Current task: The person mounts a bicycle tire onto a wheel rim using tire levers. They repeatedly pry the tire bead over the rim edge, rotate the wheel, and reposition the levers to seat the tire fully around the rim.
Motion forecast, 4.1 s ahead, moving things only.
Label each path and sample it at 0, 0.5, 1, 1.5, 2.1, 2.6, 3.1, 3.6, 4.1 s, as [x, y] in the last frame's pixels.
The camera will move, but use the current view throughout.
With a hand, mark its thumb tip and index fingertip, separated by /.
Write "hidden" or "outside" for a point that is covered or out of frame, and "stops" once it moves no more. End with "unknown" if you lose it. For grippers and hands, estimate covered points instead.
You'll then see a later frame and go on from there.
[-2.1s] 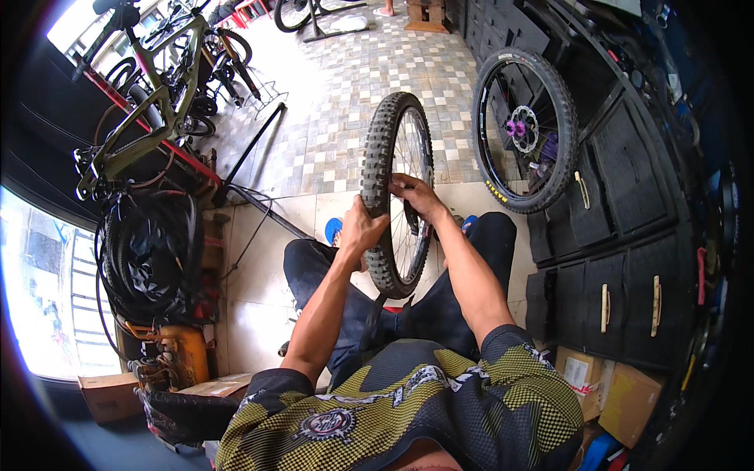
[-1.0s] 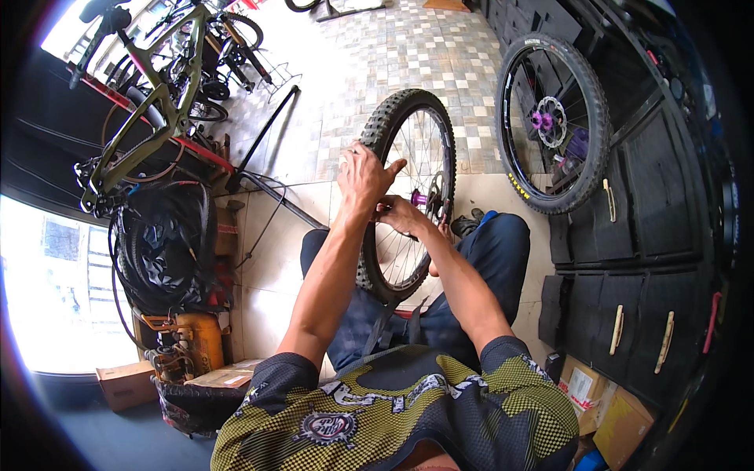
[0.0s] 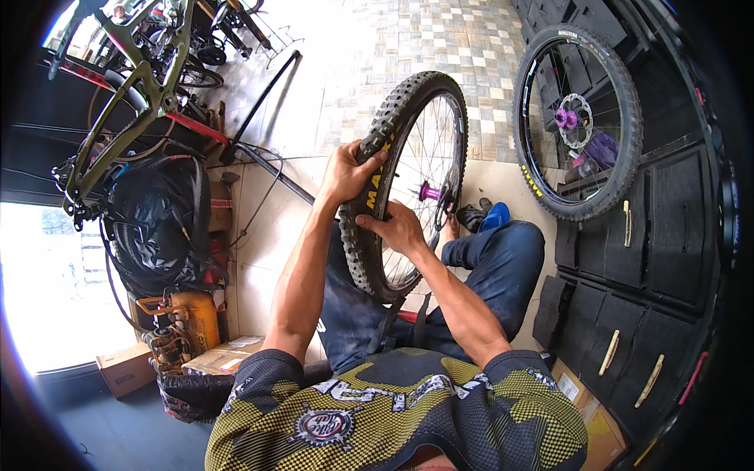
black tire lever: hidden hidden [434, 210] [483, 167] [522, 171] [525, 172] [478, 168] [435, 172] [429, 166]
left hand: [385, 156]/[379, 157] [390, 159]/[387, 162] [397, 155]/[398, 154] [404, 162]/[406, 162] [394, 162]/[395, 162] [408, 168]/[410, 165] stops
right hand: [356, 220]/[366, 213] [366, 225]/[377, 213] [423, 225]/[427, 193] [505, 166]/[512, 168] [532, 180]/[524, 162] [532, 178]/[513, 164] [468, 178]/[475, 159] [430, 171]/[441, 164] [431, 173]/[449, 164]

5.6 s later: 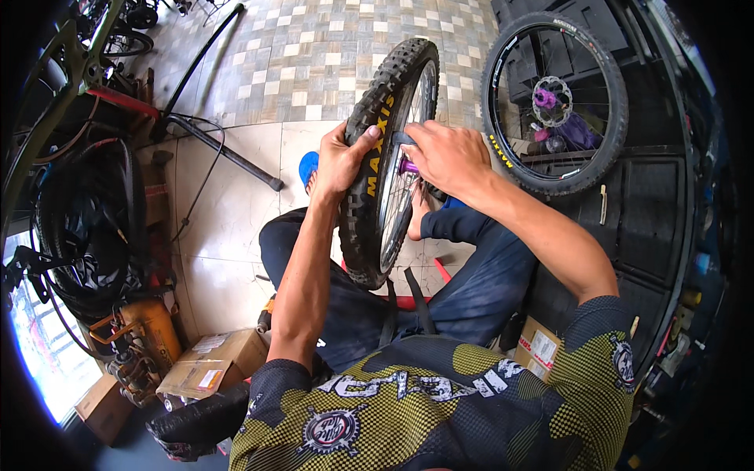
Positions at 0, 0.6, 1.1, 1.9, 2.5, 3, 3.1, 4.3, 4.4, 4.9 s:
bicycle wheel with muddy knobby Maxxis tire: [390, 162] [398, 159] [406, 168] [424, 159] [442, 140] [439, 135] [438, 134] [450, 150] [454, 155] [447, 158]
black tire lever: [403, 139] [406, 142] [398, 144] [429, 151] [458, 169] [476, 180] [481, 179] [456, 135] [459, 132] [436, 122]
left hand: [378, 127]/[378, 128] [386, 126]/[378, 127] [378, 135]/[372, 133] [413, 148]/[412, 157] [459, 177]/[448, 159] [474, 158]/[459, 140] [476, 156]/[465, 142] [458, 148]/[401, 110] [459, 136]/[406, 107] [441, 121]/[418, 118]
right hand: [408, 150]/[415, 138] [413, 140]/[413, 141] [401, 146]/[401, 153] [425, 152]/[421, 146] [448, 172]/[438, 169] [444, 181]/[440, 180] [445, 183]/[442, 181] [449, 134]/[452, 127] [455, 129]/[454, 128] [446, 118]/[429, 123]

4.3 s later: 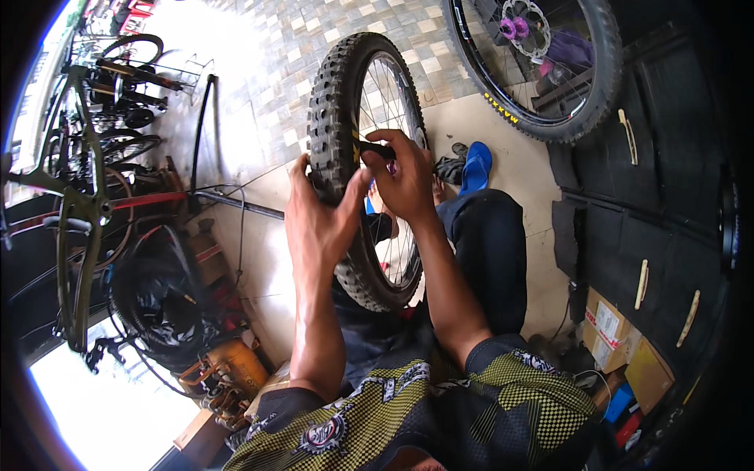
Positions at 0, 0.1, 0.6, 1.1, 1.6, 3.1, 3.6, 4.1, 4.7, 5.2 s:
bicycle wheel with muddy knobby Maxxis tire: [369, 172] [379, 173] [384, 174] [382, 178] [382, 191] [402, 121] [388, 121] [395, 105] [403, 100] [383, 111]
black tire lever: [376, 150] [377, 146] [357, 143] [371, 144] [364, 187] hidden hidden hidden hidden hidden
left hand: [362, 174]/[302, 159] [362, 158]/[309, 152] [339, 152]/[327, 154] [336, 151]/[320, 152] [342, 151]/[322, 154] [396, 196]/[394, 181] [383, 190]/[381, 171] [408, 212]/[368, 196] [396, 210]/[393, 212] [394, 242]/[386, 227]
right hand: [363, 155]/[370, 142] [365, 148]/[373, 142] [361, 135]/[354, 145] [354, 131]/[362, 142] [359, 185]/[373, 185] outside outside outside outside outside

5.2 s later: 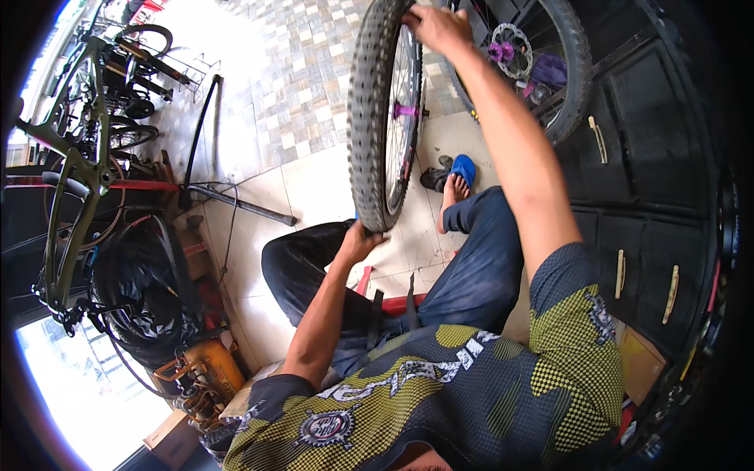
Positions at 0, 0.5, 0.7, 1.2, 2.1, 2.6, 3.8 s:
bicycle wheel with muddy knobby Maxxis tire: [386, 113] [374, 145] [375, 150] [389, 160] [386, 176] [368, 168] [394, 182]
black tire lever: hidden [365, 74] [371, 83] [405, 96] [380, 122] [366, 137] [409, 176]
left hand: [386, 236]/[378, 223] [356, 163]/[329, 155] [353, 175]/[342, 163] [379, 195]/[375, 184] [384, 211]/[380, 203] [367, 212]/[362, 205] [380, 172]/[374, 149]
right hand: [398, 18]/[409, 15] [359, 81]/[368, 73] [366, 87]/[376, 76] [396, 110]/[401, 100] [385, 136]/[385, 135] [364, 146]/[367, 137] [415, 183]/[423, 169]

